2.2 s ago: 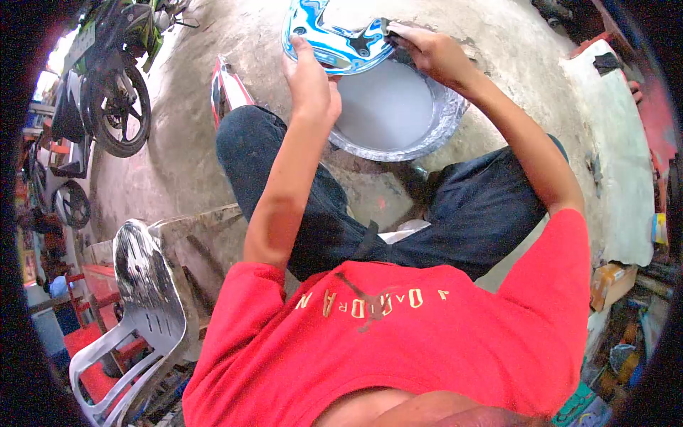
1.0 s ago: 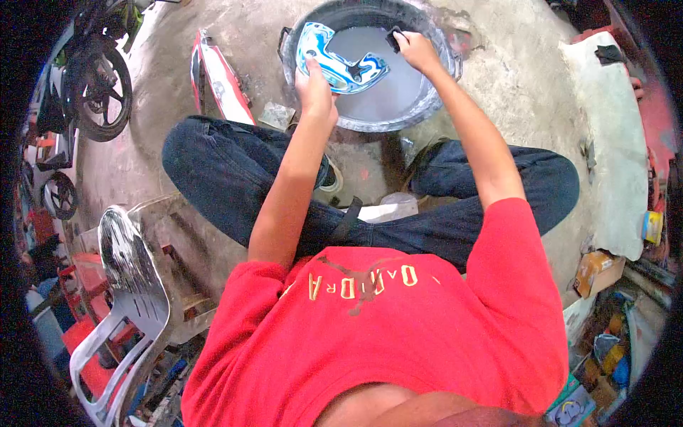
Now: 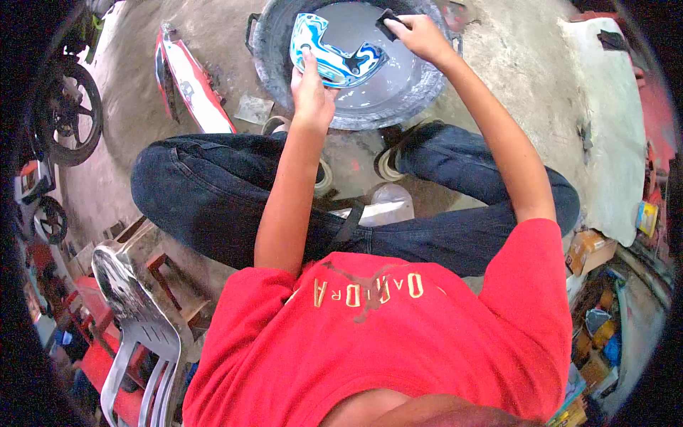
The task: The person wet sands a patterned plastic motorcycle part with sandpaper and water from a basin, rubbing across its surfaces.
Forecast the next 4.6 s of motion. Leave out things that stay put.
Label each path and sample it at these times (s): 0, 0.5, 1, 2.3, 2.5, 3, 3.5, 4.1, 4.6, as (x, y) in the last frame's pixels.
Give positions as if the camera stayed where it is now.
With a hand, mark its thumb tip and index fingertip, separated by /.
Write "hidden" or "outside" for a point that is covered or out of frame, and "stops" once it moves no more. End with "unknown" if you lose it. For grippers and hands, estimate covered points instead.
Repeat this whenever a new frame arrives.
dark piece of sandpaper: (387, 23) (368, 66) (380, 41) (403, 22) (337, 97) (422, 18) (336, 104) (360, 72) (379, 48)
left hand: (306, 51)/(311, 45) (328, 63)/(338, 51) (317, 59)/(337, 44) (315, 64)/(335, 44) (308, 66)/(330, 49) (314, 67)/(337, 47) (310, 67)/(329, 50) (306, 70)/(332, 50) (305, 70)/(332, 50)
right hand: (385, 22)/(389, 29) (375, 82)/(366, 63) (395, 65)/(387, 38) (417, 50)/(404, 22) (373, 119)/(347, 102) (423, 51)/(413, 24) (370, 121)/(342, 102) (389, 97)/(367, 76) (409, 67)/(392, 43)

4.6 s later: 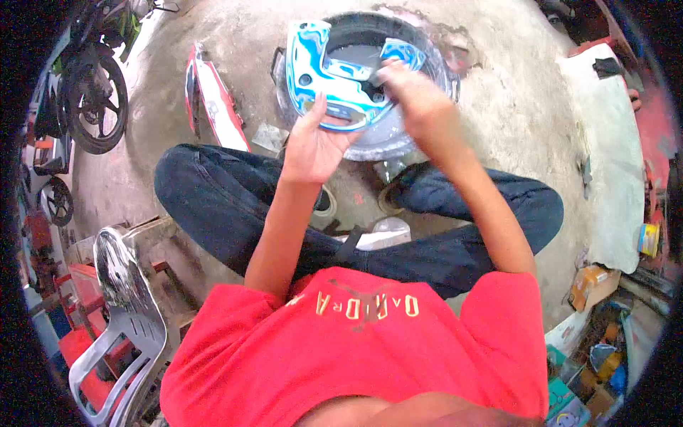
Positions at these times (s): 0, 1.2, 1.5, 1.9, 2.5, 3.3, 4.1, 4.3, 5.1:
dark piece of sandpaper: (377, 79) (377, 80) (414, 55) (375, 85) (422, 52) (378, 81) (399, 73) (390, 75) (412, 63)
right hand: (400, 95)/(387, 75) (404, 104)/(387, 77) (427, 83)/(412, 58) (395, 109)/(380, 82) (431, 74)/(422, 44) (405, 101)/(388, 78) (411, 95)/(400, 71) (406, 99)/(394, 71) (427, 83)/(416, 57)

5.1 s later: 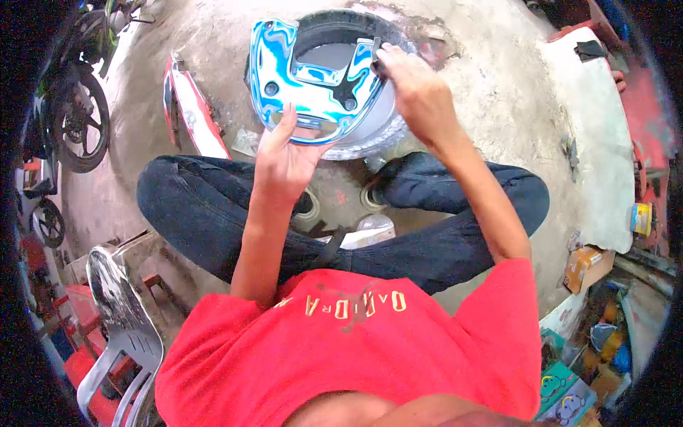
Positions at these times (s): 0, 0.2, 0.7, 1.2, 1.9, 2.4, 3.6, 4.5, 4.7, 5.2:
blue and white patterned plastic motorcycle part: (312, 98) (310, 98) (308, 98) (304, 96) (290, 92) (296, 96) (293, 96) (296, 97) (298, 95) (302, 96)
dark piece of sandpaper: (379, 59) (377, 59) (381, 57) (361, 67) (351, 73) (353, 70) (364, 48) (354, 59) (296, 127) (340, 71)
left hand: (285, 105)/(305, 84) (281, 107)/(299, 84) (280, 104)/(299, 81) (276, 102)/(293, 79) (264, 102)/(279, 78) (269, 103)/(282, 81) (266, 105)/(283, 81) (263, 103)/(285, 79) (270, 102)/(287, 81) (269, 104)/(295, 79)
right hand: (396, 77)/(382, 52) (392, 81)/(378, 54) (397, 76)/(383, 48) (380, 88)/(365, 60) (375, 89)/(355, 60) (371, 90)/(360, 58) (379, 73)/(362, 48) (377, 82)/(360, 53) (335, 156)/(309, 129) (358, 87)/(339, 55)

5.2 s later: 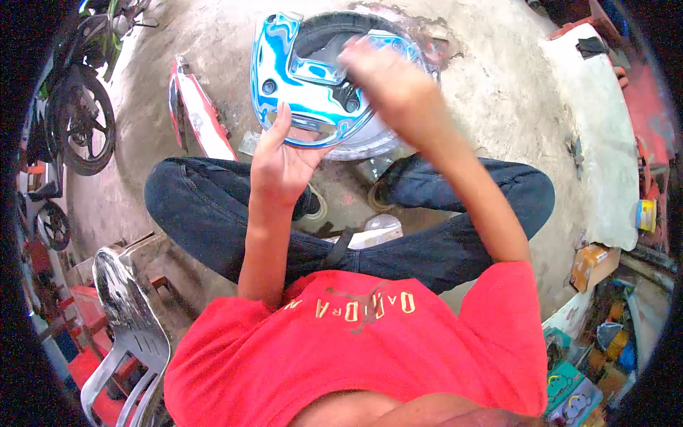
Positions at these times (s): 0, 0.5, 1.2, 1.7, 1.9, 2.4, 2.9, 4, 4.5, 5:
dark piece of sandpaper: (348, 70) (372, 45) (388, 52) (311, 122) (387, 44) (342, 93) (317, 112) (300, 132) (373, 57) (341, 87)
left hand: (278, 104)/(303, 79) (278, 103)/(300, 80) (278, 104)/(300, 79) (277, 105)/(300, 80) (276, 108)/(304, 85) (279, 106)/(301, 83) (270, 104)/(292, 81) (269, 110)/(291, 89) (271, 104)/(294, 81) (282, 103)/(300, 82)
right hand: (365, 86)/(346, 56) (390, 80)/(373, 53) (402, 75)/(390, 47) (351, 139)/(321, 117) (391, 82)/(377, 51) (373, 111)/(353, 83) (351, 138)/(324, 113) (344, 141)/(316, 118) (386, 77)/(369, 51) (368, 112)/(349, 83)

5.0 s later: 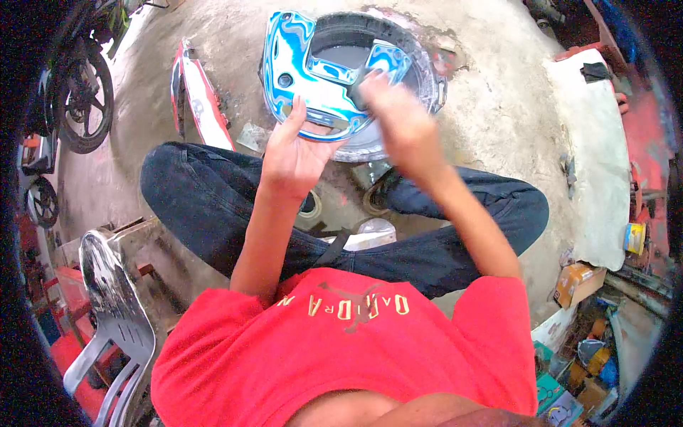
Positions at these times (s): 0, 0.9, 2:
blue and white patterned plastic motorcycle part: (322, 92) (324, 102) (234, 140)
dark piece of sandpaper: (359, 89) (346, 104) (259, 124)
left hand: (298, 98)/(317, 79) (304, 101)/(320, 89) (224, 144)/(215, 145)
right hand: (382, 117)/(368, 86) (364, 121)/(352, 101) (257, 122)/(259, 114)

